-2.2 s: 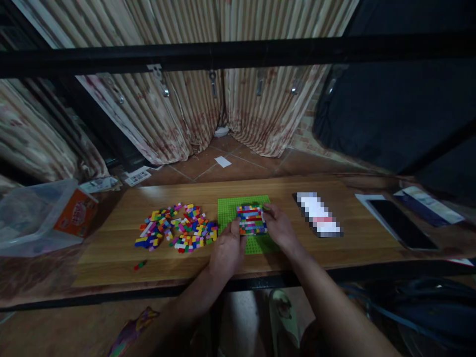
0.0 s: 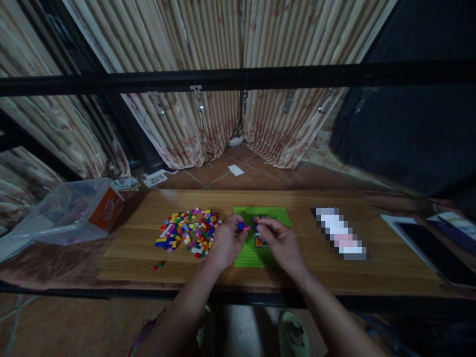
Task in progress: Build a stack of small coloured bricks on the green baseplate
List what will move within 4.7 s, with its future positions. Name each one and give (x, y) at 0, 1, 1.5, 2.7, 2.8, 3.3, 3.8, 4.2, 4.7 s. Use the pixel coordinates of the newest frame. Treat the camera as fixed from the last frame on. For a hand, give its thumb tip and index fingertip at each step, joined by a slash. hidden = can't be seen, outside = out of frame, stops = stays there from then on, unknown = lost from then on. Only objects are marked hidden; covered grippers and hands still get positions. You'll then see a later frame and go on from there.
handful of blue and purple bricks: (242, 227) (252, 226) (247, 231) (253, 237) (253, 237) (249, 227) (254, 225) (251, 225) (251, 228)
left hand: (245, 232)/(246, 225) (260, 231)/(256, 227) (251, 237)/(253, 231) (254, 243)/(261, 232) (255, 243)/(261, 231) (253, 232)/(254, 226) (258, 226)/(256, 226) (253, 224)/(253, 225) (252, 230)/(253, 229)

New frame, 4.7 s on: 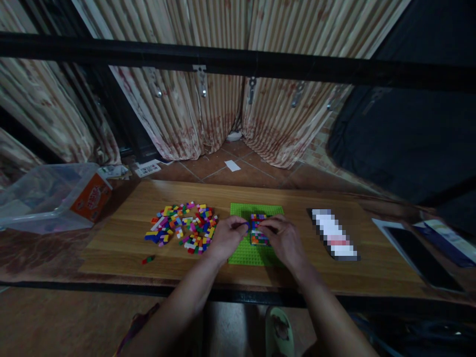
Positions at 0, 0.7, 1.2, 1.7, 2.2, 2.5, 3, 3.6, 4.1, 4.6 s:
handful of blue and purple bricks: (248, 225) (248, 226) (248, 226) (250, 226) (255, 224) (257, 227) (247, 226) stops
left hand: (249, 227)/(249, 226) (248, 228)/(250, 228) (248, 228)/(250, 228) (250, 230)/(253, 226) (258, 225)/(256, 224) (261, 228)/(259, 228) (248, 224)/(248, 224) (248, 226)/(249, 226) (248, 227)/(249, 227) (250, 229)/(251, 226)

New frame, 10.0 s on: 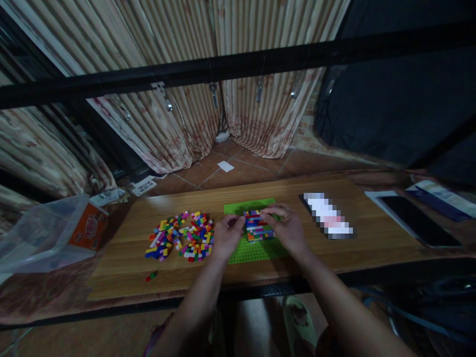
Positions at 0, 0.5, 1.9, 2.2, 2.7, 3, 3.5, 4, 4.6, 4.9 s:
small green brick: hidden hidden hidden (236, 222) (245, 227) (243, 224) hidden hidden hidden hidden
left hand: (244, 219)/(243, 222) (208, 210)/(208, 212) (224, 223)/(223, 226) (237, 226)/(236, 224) (247, 230)/(246, 229) (241, 225)/(241, 224) (238, 222)/(236, 222) stops
right hand: (262, 215)/(261, 214) (241, 233)/(236, 235) (224, 225)/(223, 223) (238, 224)/(236, 221) (246, 228)/(244, 227) (260, 220)/(258, 218) (261, 225)/(257, 224) (259, 224)/(257, 223) (260, 223)/(259, 221) (260, 222)/(259, 220)

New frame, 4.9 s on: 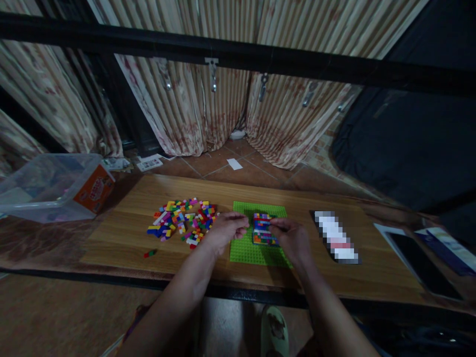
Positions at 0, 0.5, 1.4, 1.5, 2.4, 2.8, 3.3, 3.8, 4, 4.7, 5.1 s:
small orange brick: hidden hidden hidden hidden hidden hidden hidden hidden hidden (263, 223) (276, 224)
left hand: (251, 221)/(248, 220) (257, 225)/(253, 224) (261, 223)/(259, 226) (258, 223)/(257, 225) (255, 222)/(254, 224) (253, 223)/(253, 225) (213, 207)/(215, 208) (213, 223)/(219, 221) (214, 220)/(217, 221) (269, 225)/(264, 219) (271, 227)/(269, 221)
right hand: (270, 226)/(269, 223) (271, 226)/(270, 222) (272, 224)/(266, 224) (280, 221)/(275, 222) (273, 223)/(273, 224) (272, 223)/(273, 222) (277, 219)/(278, 217) (278, 218)/(277, 218) (279, 218)/(278, 218) (266, 230)/(259, 223) (277, 229)/(273, 226)

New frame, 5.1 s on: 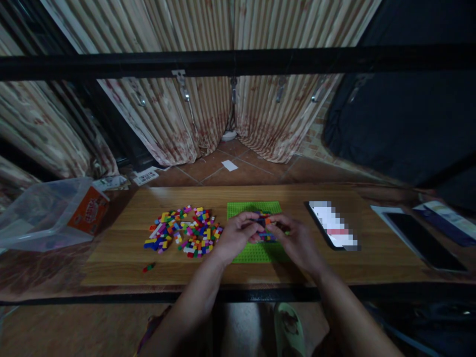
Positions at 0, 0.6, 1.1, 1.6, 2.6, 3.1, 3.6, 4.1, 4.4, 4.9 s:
left hand: (263, 226)/(261, 220) (256, 231)/(261, 228) (253, 230)/(258, 227) (248, 229)/(253, 227) (211, 232)/(220, 228) (212, 226)/(218, 225) (218, 225)/(220, 227) (214, 224)/(220, 224) (218, 235)/(225, 233) (212, 224)/(217, 227)
right hand: (269, 226)/(266, 224) (274, 226)/(270, 222) (278, 217)/(277, 215) (270, 216)/(273, 213) (280, 210)/(279, 208) (278, 211)/(276, 208) (283, 212)/(282, 207) (282, 212)/(279, 208) (275, 215)/(271, 212) (226, 255)/(219, 242)

